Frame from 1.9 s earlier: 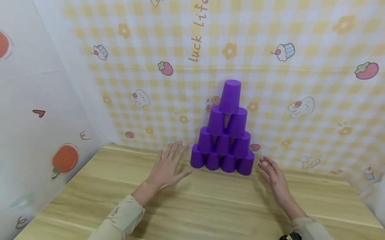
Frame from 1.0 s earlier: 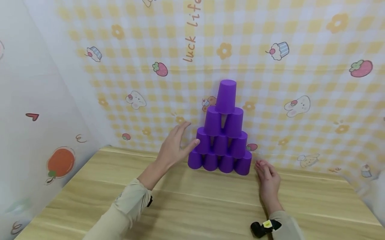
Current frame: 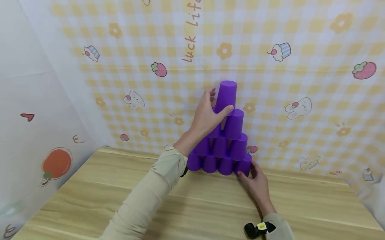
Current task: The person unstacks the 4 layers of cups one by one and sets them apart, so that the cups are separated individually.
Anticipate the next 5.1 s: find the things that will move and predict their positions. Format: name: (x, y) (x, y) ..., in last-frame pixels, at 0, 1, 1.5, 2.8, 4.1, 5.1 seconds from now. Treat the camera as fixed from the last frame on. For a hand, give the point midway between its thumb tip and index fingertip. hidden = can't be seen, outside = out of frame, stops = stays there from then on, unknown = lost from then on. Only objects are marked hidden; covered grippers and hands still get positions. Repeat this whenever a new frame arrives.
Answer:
purple plastic cup: (226, 98) (225, 92) (206, 88) (167, 137) (173, 154) (173, 154)
left hand: (221, 96) (222, 88) (202, 84) (163, 136) (169, 152) (167, 152)

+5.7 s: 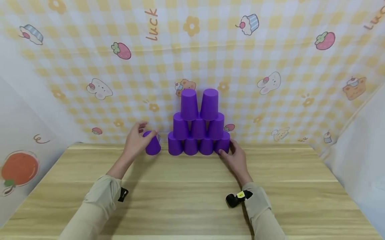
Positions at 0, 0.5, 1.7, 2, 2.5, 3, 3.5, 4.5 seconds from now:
purple plastic cup: (189, 105) (189, 105) (184, 102) (168, 100) (136, 109) (127, 122) (128, 130) (134, 140)
left hand: (149, 126) (168, 107) (180, 92) (162, 91) (128, 101) (119, 116) (121, 125) (127, 136)

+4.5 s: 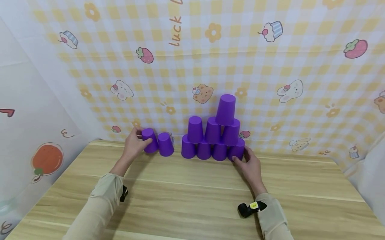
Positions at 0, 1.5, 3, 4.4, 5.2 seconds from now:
left hand: (143, 136) (142, 136) (186, 106) (224, 101) (224, 101)

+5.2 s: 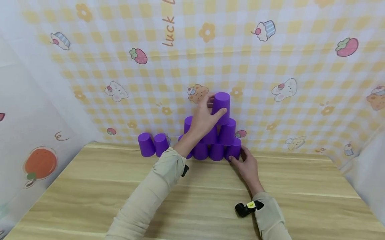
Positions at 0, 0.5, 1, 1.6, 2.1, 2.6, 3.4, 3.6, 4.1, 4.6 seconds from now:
purple plastic cup: (221, 109) (213, 105) (204, 106) (179, 107) (156, 109) (143, 111) (132, 117) (130, 119) (126, 125) (126, 132)
left hand: (219, 101) (211, 98) (200, 98) (173, 100) (149, 103) (136, 106) (125, 111) (123, 114) (119, 119) (119, 127)

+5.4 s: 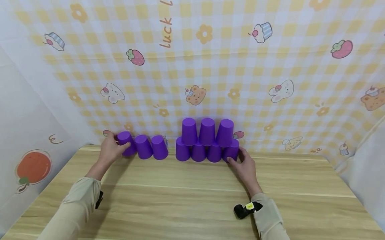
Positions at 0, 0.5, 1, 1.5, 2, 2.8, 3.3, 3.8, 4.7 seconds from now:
left hand: (119, 139) (121, 143) (121, 143) (117, 135) (127, 123) (161, 120) (179, 121) (187, 124) (188, 125)

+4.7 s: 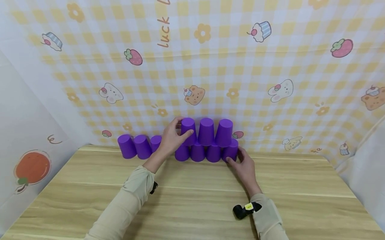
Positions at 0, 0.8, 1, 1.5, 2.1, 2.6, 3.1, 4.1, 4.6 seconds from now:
purple plastic cup: (188, 131) (183, 128) (179, 127) (168, 128) (148, 127) (127, 125) (106, 128) (105, 139) (108, 145)
left hand: (187, 125) (180, 121) (177, 120) (164, 120) (143, 119) (120, 117) (98, 122) (96, 133) (98, 138)

